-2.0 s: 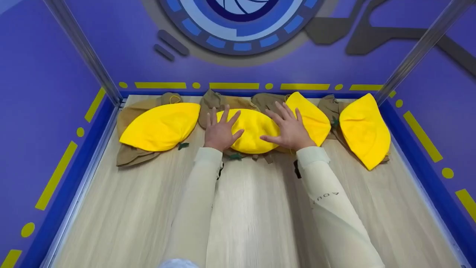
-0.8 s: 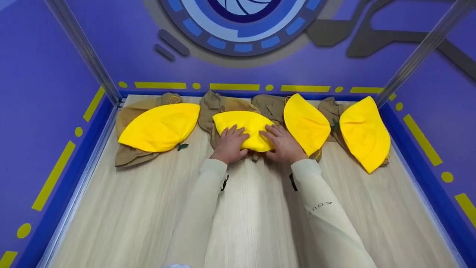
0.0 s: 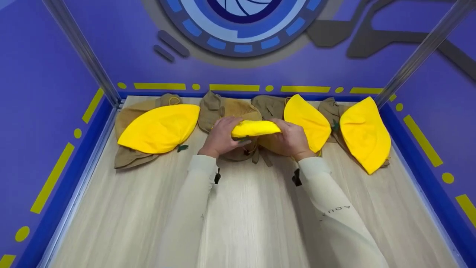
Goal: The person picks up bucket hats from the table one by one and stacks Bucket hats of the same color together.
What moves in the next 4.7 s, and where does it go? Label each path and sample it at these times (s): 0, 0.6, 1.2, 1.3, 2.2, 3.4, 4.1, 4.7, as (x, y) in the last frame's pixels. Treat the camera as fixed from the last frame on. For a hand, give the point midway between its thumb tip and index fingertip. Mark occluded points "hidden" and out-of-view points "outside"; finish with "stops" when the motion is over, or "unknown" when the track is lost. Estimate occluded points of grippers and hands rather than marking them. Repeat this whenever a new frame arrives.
yellow bucket hat with green sprout: (256, 128) (252, 130) (244, 117) (241, 116) (218, 165) (217, 191) (210, 190) (210, 190)
left hand: (249, 133) (228, 138) (214, 128) (212, 125) (190, 164) (192, 186) unknown
right hand: (270, 129) (280, 132) (277, 125) (274, 123) (252, 163) (247, 186) (269, 169) (302, 149)

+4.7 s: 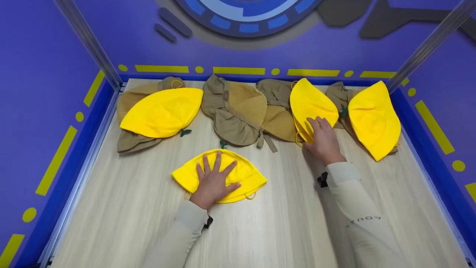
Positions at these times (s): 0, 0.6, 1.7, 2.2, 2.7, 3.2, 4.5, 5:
yellow bucket hat with green sprout: (313, 109) (315, 104) (313, 95) (296, 92) (272, 124) (272, 121) (275, 126) (272, 129)
right hand: (308, 134) (317, 127) (339, 110) (333, 110) (307, 140) (317, 142) (315, 143) (311, 146)

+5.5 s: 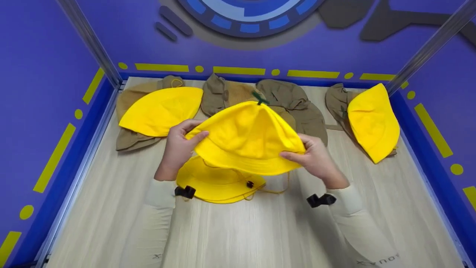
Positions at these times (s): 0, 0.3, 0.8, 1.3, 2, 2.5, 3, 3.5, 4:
yellow bucket hat with green sprout: (248, 138) (230, 146) (219, 168) (218, 171) stops
left hand: (211, 130) (194, 140) (184, 159) (185, 166) (229, 168) (241, 173) unknown
right hand: (283, 151) (268, 151) (255, 165) (253, 169) (256, 165) (270, 158) (317, 135) (361, 135) (370, 139)

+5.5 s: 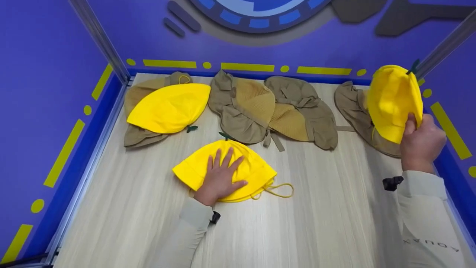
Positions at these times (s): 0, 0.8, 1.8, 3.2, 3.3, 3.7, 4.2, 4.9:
yellow bucket hat with green sprout: (394, 103) (366, 94) (305, 143) (241, 129) (237, 133) (227, 161) (226, 167) (228, 167)
right hand: (415, 119) (395, 112) (341, 147) (286, 131) (279, 137) (263, 156) (261, 161) (222, 172)

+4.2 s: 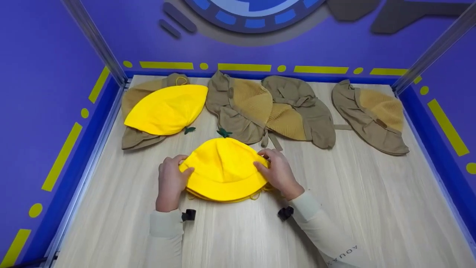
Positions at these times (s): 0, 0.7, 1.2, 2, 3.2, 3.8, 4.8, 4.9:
yellow bucket hat with green sprout: (167, 109) (167, 109) (167, 109) (168, 107) (167, 105) (193, 98) (222, 78) (224, 80)
left hand: (194, 164) (199, 153) (196, 131) (177, 123) (162, 117) (164, 97) (183, 67) (185, 69)
right hand: (259, 161) (219, 173) unknown

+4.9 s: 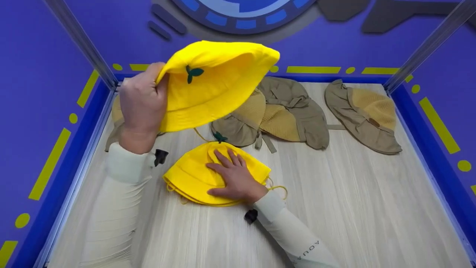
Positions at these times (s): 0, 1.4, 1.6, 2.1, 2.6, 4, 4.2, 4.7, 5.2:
yellow bucket hat with green sprout: (213, 84) (231, 133) (228, 133) (218, 149) (216, 167) (214, 169) (214, 169) (211, 171) (197, 173)
left hand: (174, 73) (197, 132) (188, 136) (182, 146) (185, 164) (239, 167) (241, 168) (238, 171) (225, 171)
right hand: (211, 179) (277, 130) (274, 130) (261, 139) (253, 158) (247, 159) (245, 161) (236, 170) (223, 170)

